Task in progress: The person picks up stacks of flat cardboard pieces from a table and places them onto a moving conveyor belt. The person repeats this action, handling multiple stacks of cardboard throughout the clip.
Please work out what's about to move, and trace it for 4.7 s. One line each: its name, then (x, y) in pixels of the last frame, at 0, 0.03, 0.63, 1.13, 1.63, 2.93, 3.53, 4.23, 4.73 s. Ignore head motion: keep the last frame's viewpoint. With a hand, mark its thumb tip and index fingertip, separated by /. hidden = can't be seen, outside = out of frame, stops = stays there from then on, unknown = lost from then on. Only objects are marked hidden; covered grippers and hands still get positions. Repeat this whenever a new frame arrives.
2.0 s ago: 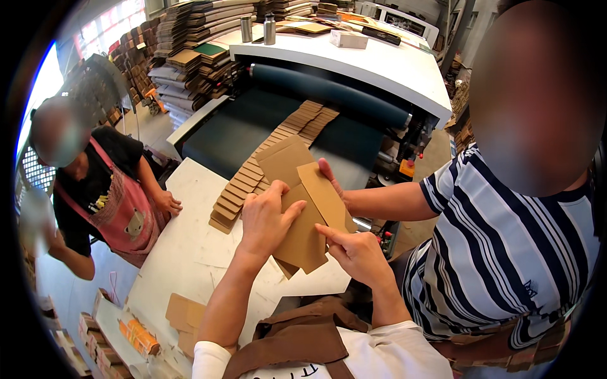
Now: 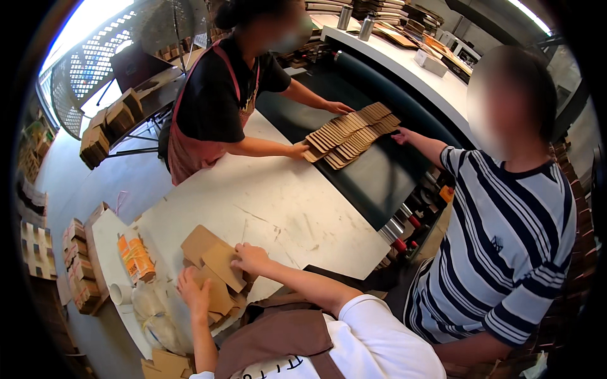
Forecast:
folded brown cardboard box blank: (214, 260) (215, 260) (215, 273) hidden hidden hidden hidden hidden hidden
stack of brown cardboard blanks: (218, 289) (219, 289) (210, 296) (230, 249) (227, 256) (155, 248) stops
folded brown cardboard box blank: hidden hidden hidden hidden hidden (333, 244) (337, 241) (294, 246) (271, 253)
left hand: (204, 283)/(187, 271) (201, 282)/(183, 273) (189, 304)/(196, 307) (226, 266)/(208, 263) (220, 270)/(213, 261) (224, 264)/(224, 257) (313, 237)/(310, 233) (278, 204)/(280, 198) (260, 251)/(254, 252)
right hand: (235, 263)/(239, 249) (237, 262)/(241, 248) (220, 272)/(218, 257) (238, 228)/(238, 229) (235, 252)/(240, 243) (256, 256)/(258, 251) (354, 261)/(366, 256) (323, 233)/(324, 237) (296, 239)/(293, 248)

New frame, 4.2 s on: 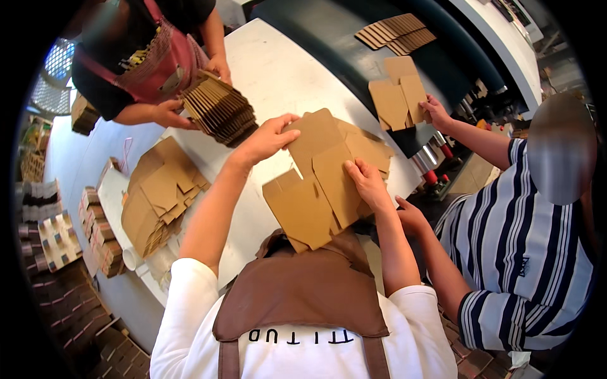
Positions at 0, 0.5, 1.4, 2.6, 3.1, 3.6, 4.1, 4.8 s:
folded brown cardboard box blank: (318, 180) (288, 188) (274, 186) (227, 188) stops
folded brown cardboard box blank: hidden hidden (337, 158) (330, 153) (272, 173) (264, 190) (257, 197) (249, 185)
left hand: (296, 128)/(297, 120) (276, 187)/(268, 188) (267, 174)/(266, 172) (326, 165)/(318, 166) (266, 170)/(262, 169) (266, 172)/(264, 173) (264, 176)/(262, 176) (237, 202)/(221, 196)
right hand: (353, 161)/(353, 166) (319, 168)/(316, 178) (303, 168)/(296, 176) (345, 198)/(354, 186) (311, 174)/(311, 164) (300, 182)/(287, 186) (293, 177)/(287, 179) (267, 183)/(282, 172)

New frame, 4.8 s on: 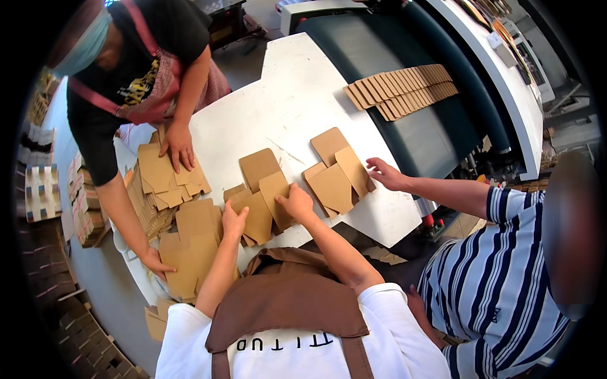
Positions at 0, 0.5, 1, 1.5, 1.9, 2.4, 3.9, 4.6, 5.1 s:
folded brown cardboard box blank: (264, 197) (256, 198) (287, 187) hidden hidden hidden hidden hidden hidden
small pile of cardboard blanks: (338, 173) (338, 173) (338, 173) (326, 183) (173, 296) (160, 274) hidden hidden hidden
stack of brown cardboard blanks: (192, 246) (192, 246) (192, 246) (192, 246) (192, 246) (202, 255) (234, 243) (255, 237) (268, 233)
left hand: (243, 209)/(227, 199) (241, 209)/(220, 203) (266, 205)/(251, 202) (315, 195)/(303, 195) (190, 259)/(185, 246) (162, 247)/(170, 243) (180, 248)/(203, 248) (226, 251)/(220, 238) (242, 259)/(234, 237)
right hand: (277, 197)/(292, 190) (273, 194)/(280, 193) (311, 181)/(313, 180) (356, 173)/(355, 172) (245, 237)/(245, 220) (205, 258)/(202, 240) (242, 254)/(239, 233) (254, 253)/(266, 217) (258, 254)/(267, 219)

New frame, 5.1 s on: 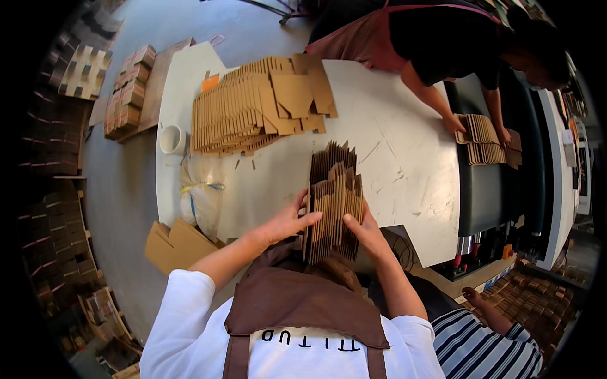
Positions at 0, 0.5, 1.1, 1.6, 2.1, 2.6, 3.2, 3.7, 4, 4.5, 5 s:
stack of brown cardboard blanks: (332, 204) (328, 199) (330, 194) (381, 203) (391, 201) (382, 205) (379, 199) (348, 206) (363, 154) (332, 89) (292, 108)
left hand: (320, 215)/(308, 190) (346, 163)/(352, 155) (316, 209)/(312, 181) (391, 208)/(395, 192) (389, 219)/(389, 199) (387, 216)/(389, 207) (386, 212)/(392, 195) (345, 212)/(335, 190) (351, 161)/(340, 138) (313, 78)/(325, 85) (260, 98)/(243, 84)
right hand: (343, 217)/(356, 189) (342, 218)/(363, 191) (353, 202)/(355, 187) (424, 194)/(419, 195) (372, 86)/(366, 90) (375, 92)/(367, 98) (421, 189)/(414, 197) (377, 208)/(376, 192) (389, 148)/(385, 135) (347, 70)/(348, 79) (317, 109)/(319, 104)

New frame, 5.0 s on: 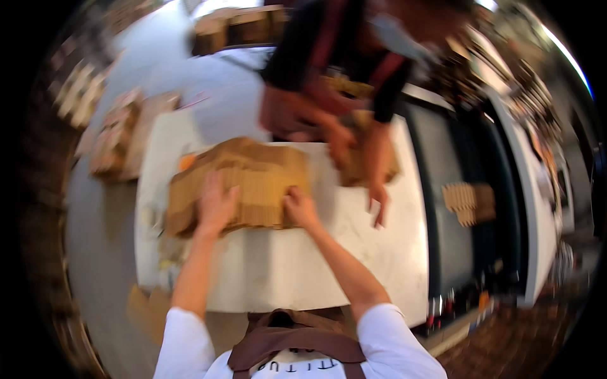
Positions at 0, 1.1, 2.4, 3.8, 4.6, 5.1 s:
stack of brown cardboard blanks: (469, 203) (469, 203) (482, 191) (248, 285) (236, 277) (268, 282)
left hand: (229, 188)/(213, 171) (433, 216)/(427, 213) (481, 198)/(475, 201) (263, 305)/(249, 297) (199, 289)/(195, 278) (248, 293)/(236, 273)
right hand: (283, 196)/(285, 189) (396, 266)/(392, 262) (478, 211)/(482, 209) (332, 291)/(331, 283) (279, 281)/(287, 267) (297, 275)/(287, 269)

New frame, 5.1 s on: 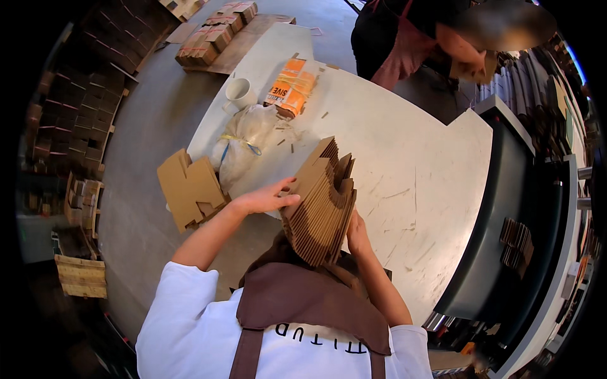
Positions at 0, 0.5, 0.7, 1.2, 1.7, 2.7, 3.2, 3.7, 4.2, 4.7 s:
stack of brown cardboard blanks: (320, 201) (306, 181) (318, 178) (321, 176) (321, 183) (323, 99) (334, 104) stops
stack of brown cardboard blanks: (516, 244) (516, 244) (516, 244) (516, 244) (516, 244) (516, 244) (516, 244) (516, 244) (516, 244) (500, 244)
left hand: (298, 198)/(293, 178) (283, 177)/(290, 159) (306, 174)/(303, 153) (349, 145)/(361, 141) (300, 183)/(304, 166) (288, 87)/(288, 67) (429, 206)/(434, 199) (483, 229)/(475, 225) (496, 232)/(493, 226) (468, 230)/(467, 220)
right hand: (352, 206)/(343, 200) (328, 198)/(339, 183) (327, 193)/(339, 180) (334, 192)/(348, 182) (339, 195)/(345, 185) (327, 114)/(332, 113) (388, 227)/(386, 224) (475, 262)/(472, 258) (512, 259)/(515, 258) (496, 256)/(498, 253)

